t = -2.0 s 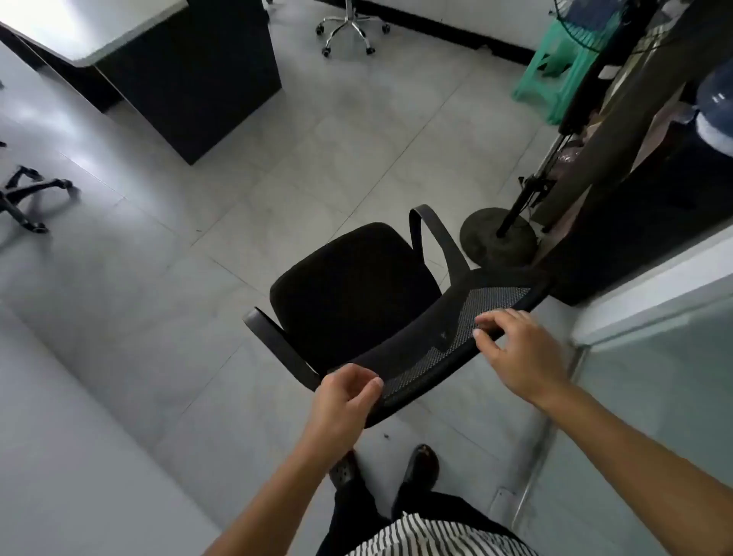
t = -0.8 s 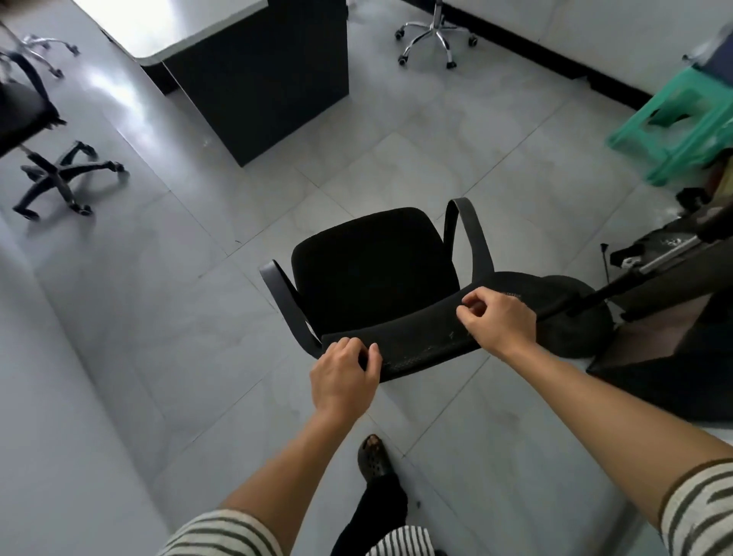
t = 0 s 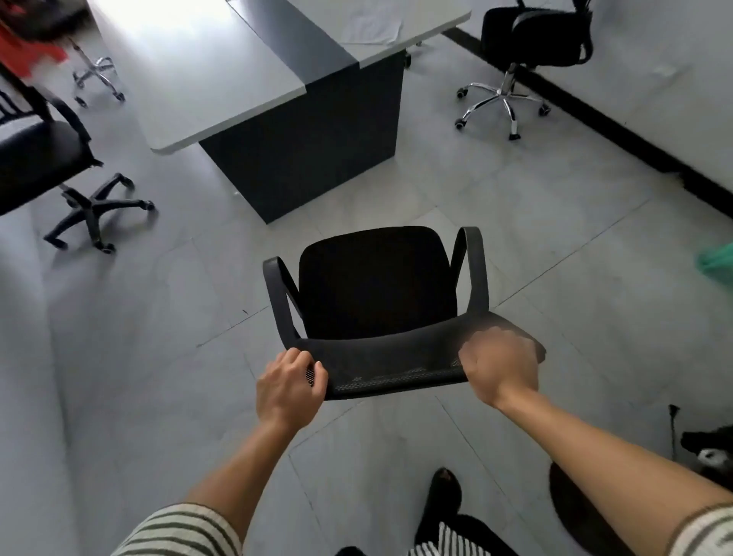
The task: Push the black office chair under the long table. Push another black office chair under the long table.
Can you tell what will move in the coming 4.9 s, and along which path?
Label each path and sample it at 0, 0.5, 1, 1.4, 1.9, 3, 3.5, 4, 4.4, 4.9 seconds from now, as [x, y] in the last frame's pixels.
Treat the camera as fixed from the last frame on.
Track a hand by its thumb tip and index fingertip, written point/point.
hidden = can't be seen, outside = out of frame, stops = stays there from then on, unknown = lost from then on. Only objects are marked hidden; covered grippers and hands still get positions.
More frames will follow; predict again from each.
black mesh office chair: [384, 304] [374, 250] [363, 214] [352, 195] [355, 198] [358, 191] [353, 180] stops
left hand: [318, 361]/[311, 374] [309, 239]/[303, 252] [278, 160]/[274, 174] [266, 116]/[261, 129] [272, 116]/[270, 126] [356, 105]/[357, 117] [351, 102]/[350, 110] [455, 85]/[461, 75] [525, 23]/[531, 17] outside
right hand: [471, 344]/[477, 355] [434, 221]/[440, 237] [387, 162]/[393, 179] [362, 122]/[366, 138] [369, 98]/[378, 111] [425, 65]/[427, 73] [434, 59]/[432, 60] [567, 80]/[566, 75] [645, 41]/[646, 34] outside

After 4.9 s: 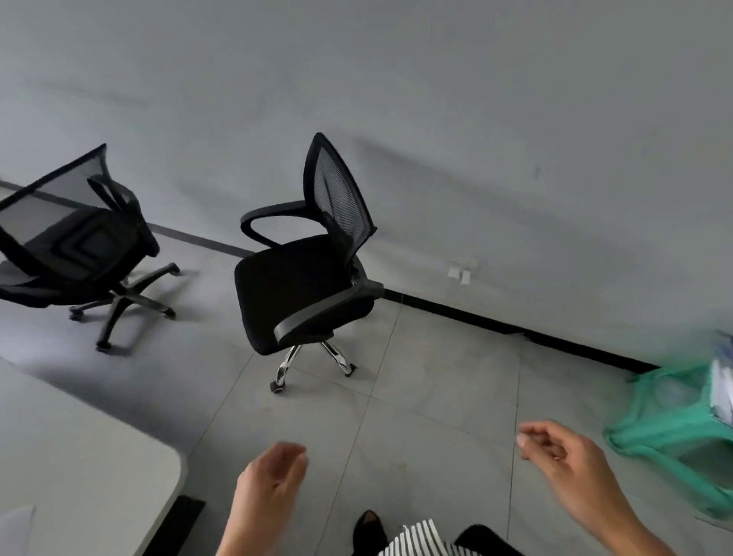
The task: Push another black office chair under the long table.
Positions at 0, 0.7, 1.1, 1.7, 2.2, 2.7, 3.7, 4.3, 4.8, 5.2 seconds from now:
black office chair with chrome base: [309, 273] [309, 273] [300, 276] [301, 282] [301, 296] [273, 307] [178, 351] [123, 379] [100, 384] [95, 384]
left hand: [310, 461]/[310, 460] [369, 234]/[372, 231] [374, 193]/[349, 187] [342, 220]/[338, 215] [341, 232]/[335, 255] [290, 236]/[292, 268] [164, 276]/[173, 304] [77, 303]/[92, 324] [43, 305]/[58, 325] [6, 322]/[19, 339]
right hand: [517, 447]/[515, 442] [479, 220]/[478, 216] [440, 186]/[438, 182] [349, 152]/[345, 152] [324, 177]/[329, 183] [274, 183]/[277, 188] [134, 214]/[151, 219] [16, 249]/[36, 249] outside outside

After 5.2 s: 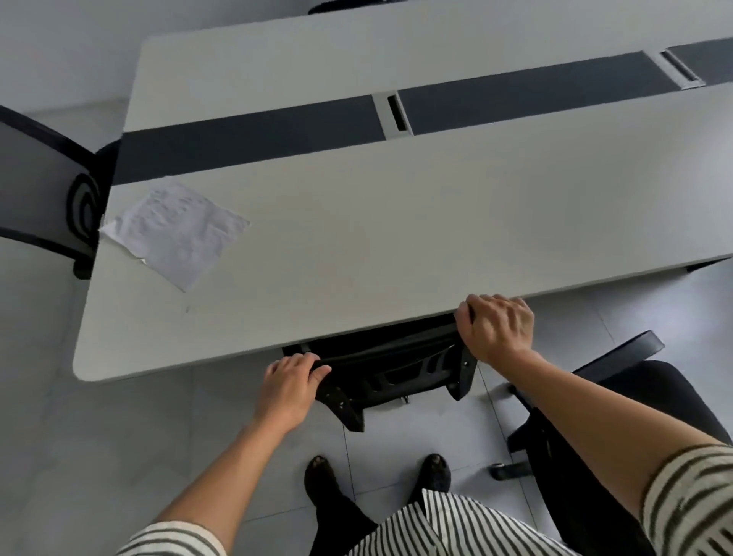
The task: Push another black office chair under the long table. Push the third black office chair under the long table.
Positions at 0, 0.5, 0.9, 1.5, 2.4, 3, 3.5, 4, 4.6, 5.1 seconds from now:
black office chair with chrome base: [389, 365] [375, 360] [380, 366] [379, 308] stops
black mesh office chair: [619, 447] [619, 447] [619, 447] [619, 447] [641, 496] outside outside outside outside outside
left hand: [326, 365]/[316, 360] [314, 359]/[304, 354] [325, 362]/[315, 359] [444, 534]/[453, 544] [684, 496]/[648, 488] outside outside outside outside outside
right hand: [466, 303]/[474, 324] [453, 309]/[461, 331] [468, 335]/[471, 334] outside outside outside outside outside outside outside

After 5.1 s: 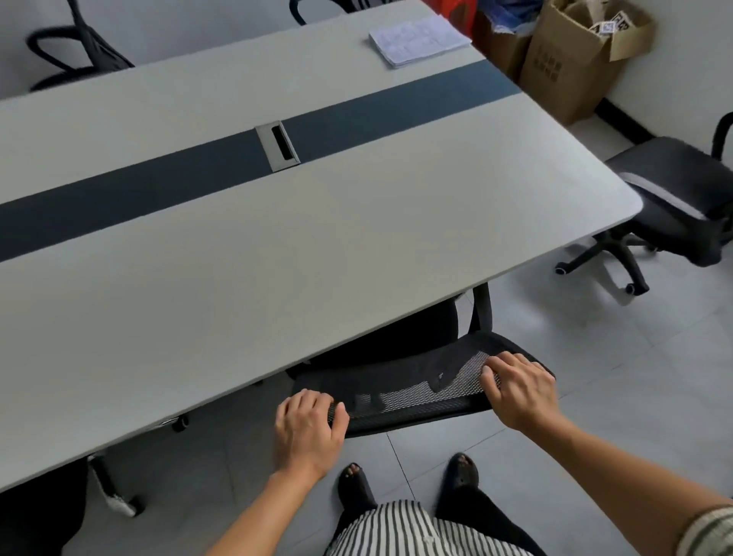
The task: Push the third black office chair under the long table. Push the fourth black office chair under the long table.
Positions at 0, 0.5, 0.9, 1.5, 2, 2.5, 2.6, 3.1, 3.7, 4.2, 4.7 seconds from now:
black mesh office chair: [407, 373] [410, 358] [406, 355] [476, 316] stops
black office chair with worn backrest: [676, 201] [676, 201] [676, 201] [676, 201] [676, 201] [676, 201] [676, 201] [676, 201] [696, 196] [698, 197] [680, 159]
left hand: [338, 408]/[332, 420] [371, 391]/[367, 408] [371, 387]/[365, 400] [563, 400]/[566, 404] outside outside outside outside outside outside outside
right hand: [484, 366]/[490, 380] [501, 329]/[509, 341] [504, 333]/[505, 341] [723, 485]/[723, 484] outside outside outside outside outside outside outside

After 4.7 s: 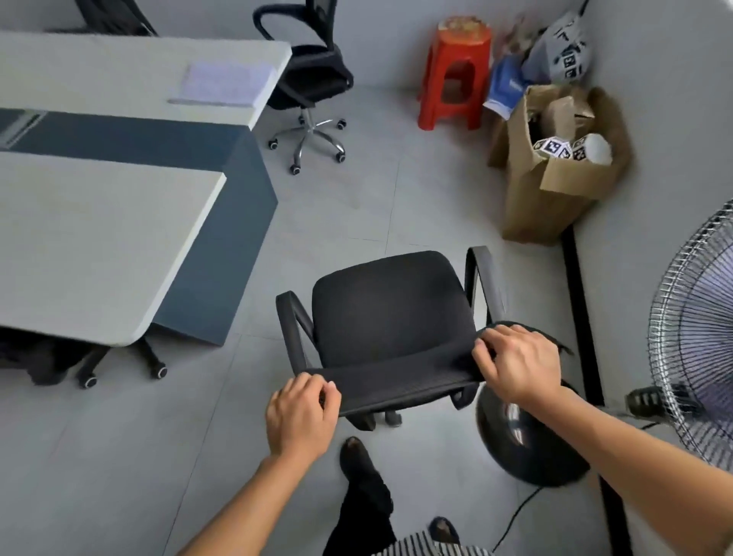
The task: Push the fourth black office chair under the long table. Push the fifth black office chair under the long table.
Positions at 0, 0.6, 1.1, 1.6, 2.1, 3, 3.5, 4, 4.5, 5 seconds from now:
black office chair with worn backrest: [395, 335] [342, 279] [304, 250] [284, 237] [284, 225] [294, 192] [302, 86] stops
left hand: [329, 386]/[323, 407] [256, 278]/[256, 297] [243, 236]/[246, 251] [218, 201]/[225, 221] [256, 160]/[264, 183] [299, 130]/[305, 142] [329, 66]/[330, 70] [376, 30]/[379, 21] outside outside
right hand: [481, 338]/[486, 350] [382, 236]/[394, 250] [341, 166]/[355, 178] [303, 137]/[317, 150] [301, 98]/[314, 110] [320, 69]/[330, 79] [382, 57]/[378, 53] [446, 16]/[445, 14] outside outside

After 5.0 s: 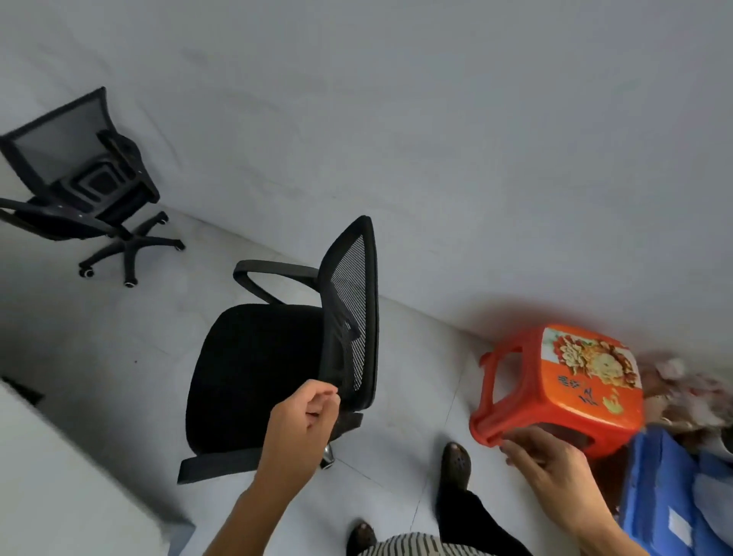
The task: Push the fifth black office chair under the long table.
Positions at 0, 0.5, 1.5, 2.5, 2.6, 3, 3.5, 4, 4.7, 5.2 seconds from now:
black office chair with chrome base: [281, 367] [296, 361] [255, 354] [182, 320] [174, 319] [143, 321] [93, 335] [58, 343] [45, 365] [38, 357]
left hand: [337, 398]/[341, 396] [389, 315]/[368, 314] [276, 339]/[286, 354] [177, 263]/[190, 276] [173, 253]/[185, 265] [145, 232]/[157, 239] [86, 237]/[90, 229] [1, 240]/[20, 238] outside outside
right hand: [503, 454]/[501, 451] [422, 259]/[416, 258] [296, 243]/[307, 252] [184, 201]/[198, 206] [170, 197]/[184, 201] [115, 186]/[130, 190] [39, 197]/[54, 201] outside outside outside

